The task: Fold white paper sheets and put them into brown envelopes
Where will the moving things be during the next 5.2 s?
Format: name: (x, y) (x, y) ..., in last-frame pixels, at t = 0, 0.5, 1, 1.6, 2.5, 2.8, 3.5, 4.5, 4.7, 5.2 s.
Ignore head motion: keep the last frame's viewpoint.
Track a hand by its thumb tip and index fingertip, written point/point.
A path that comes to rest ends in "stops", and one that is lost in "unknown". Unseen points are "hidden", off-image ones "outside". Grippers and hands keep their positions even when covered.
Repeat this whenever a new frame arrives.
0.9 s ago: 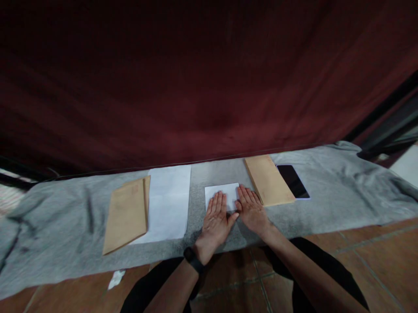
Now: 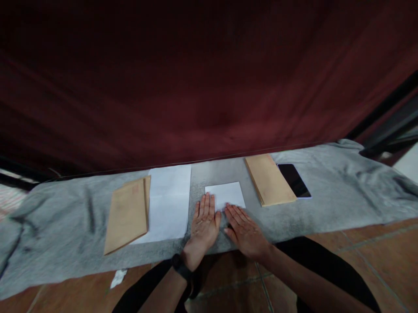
left hand: (217, 214)/(214, 196) (215, 213)/(212, 197) (251, 215)/(246, 197) (234, 209)/(225, 193) (223, 208)/(216, 193) (222, 206)/(215, 193) (245, 200)/(240, 187) (228, 202)/(216, 188) unknown
right hand: (226, 231)/(224, 211) (236, 226)/(238, 205) (237, 227)/(237, 209) (239, 222)/(238, 206) (231, 205)/(230, 193) (234, 206)/(237, 191) (237, 211)/(234, 195) (235, 206)/(237, 192) (239, 204)/(241, 191) (241, 199)/(241, 193)

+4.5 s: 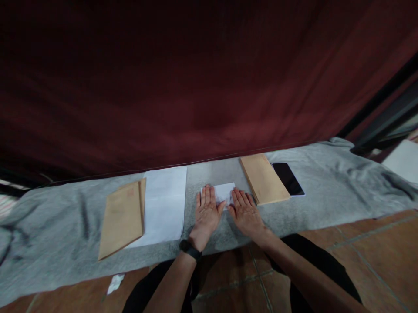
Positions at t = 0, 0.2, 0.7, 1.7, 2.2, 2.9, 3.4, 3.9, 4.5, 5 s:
folded white paper sheet: (219, 197) (220, 198) (220, 198) (220, 186) (226, 198) stops
right hand: (231, 206)/(233, 192) (234, 204)/(236, 191) (237, 199)/(237, 193) (230, 207)/(221, 201) (236, 192)/(241, 177) (238, 195)/(239, 180) (222, 214)/(217, 199) (221, 226)/(220, 206) (230, 219)/(237, 199) (231, 218)/(238, 198)

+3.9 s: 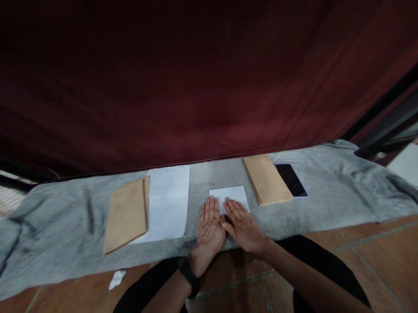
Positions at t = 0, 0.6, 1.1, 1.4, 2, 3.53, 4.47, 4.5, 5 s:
brown envelope: (126, 215) (126, 215) (126, 215) (126, 215) (126, 215) (126, 215) (126, 215) (125, 215) (162, 203)
left hand: (218, 219)/(217, 200) (214, 217)/(211, 201) (212, 217)/(210, 201) (210, 216)/(207, 201) (225, 212)/(224, 197) (217, 208)/(216, 193) (142, 203)/(121, 205) (140, 205)/(117, 210) unknown
right hand: (224, 225)/(223, 205) (232, 218)/(239, 198) (234, 218)/(241, 198) (233, 218)/(241, 199) (228, 210)/(226, 195) (224, 209)/(221, 196) (230, 207)/(229, 193) stops

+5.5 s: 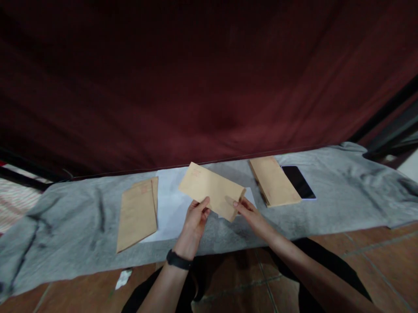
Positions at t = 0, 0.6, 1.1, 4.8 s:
brown envelope: (212, 191) (214, 191) (220, 196) (229, 214)
left hand: (210, 198)/(203, 197) (215, 202)/(207, 205) (231, 217)/(222, 192) (222, 233)/(226, 197)
right hand: (234, 203)/(229, 195) (238, 199)/(234, 197) (243, 196)/(240, 196) (247, 211)/(244, 211)

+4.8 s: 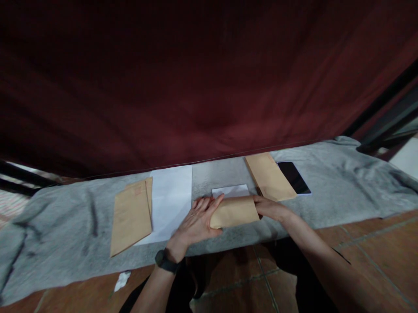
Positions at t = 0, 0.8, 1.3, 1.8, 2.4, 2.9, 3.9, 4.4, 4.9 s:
folded white paper sheet: (231, 193) (234, 199) (243, 188) (240, 186) (238, 188) (236, 193) (241, 194) (242, 192) hidden
brown envelope: (225, 213) (198, 206) (196, 205) (195, 203) (195, 200) (199, 201) (215, 204) stops
left hand: (219, 232)/(222, 195) (192, 222)/(192, 191) (191, 223)/(190, 190) (191, 220)/(189, 189) (191, 214)/(187, 186) (195, 215)/(193, 187) (212, 221)/(209, 188) (212, 221)/(210, 189) (225, 219)/(223, 194)
right hand: (243, 209)/(241, 209) (244, 202)/(249, 194) (258, 186)/(257, 187) (256, 184)/(255, 186) (252, 190)/(252, 191) (247, 194)/(247, 195) (236, 199)/(236, 204) (237, 202)/(239, 206) (236, 204)/(238, 209)

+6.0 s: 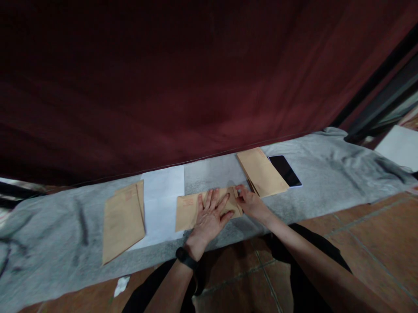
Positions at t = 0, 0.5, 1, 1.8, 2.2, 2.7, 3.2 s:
brown envelope: (209, 209) (209, 209) (208, 206) (216, 196) stops
left hand: (231, 214)/(229, 196) (235, 219)/(234, 200) (237, 223)/(240, 208) (215, 189)/(212, 177) (218, 180)/(218, 170) (227, 202)/(229, 189) (234, 227)/(237, 208)

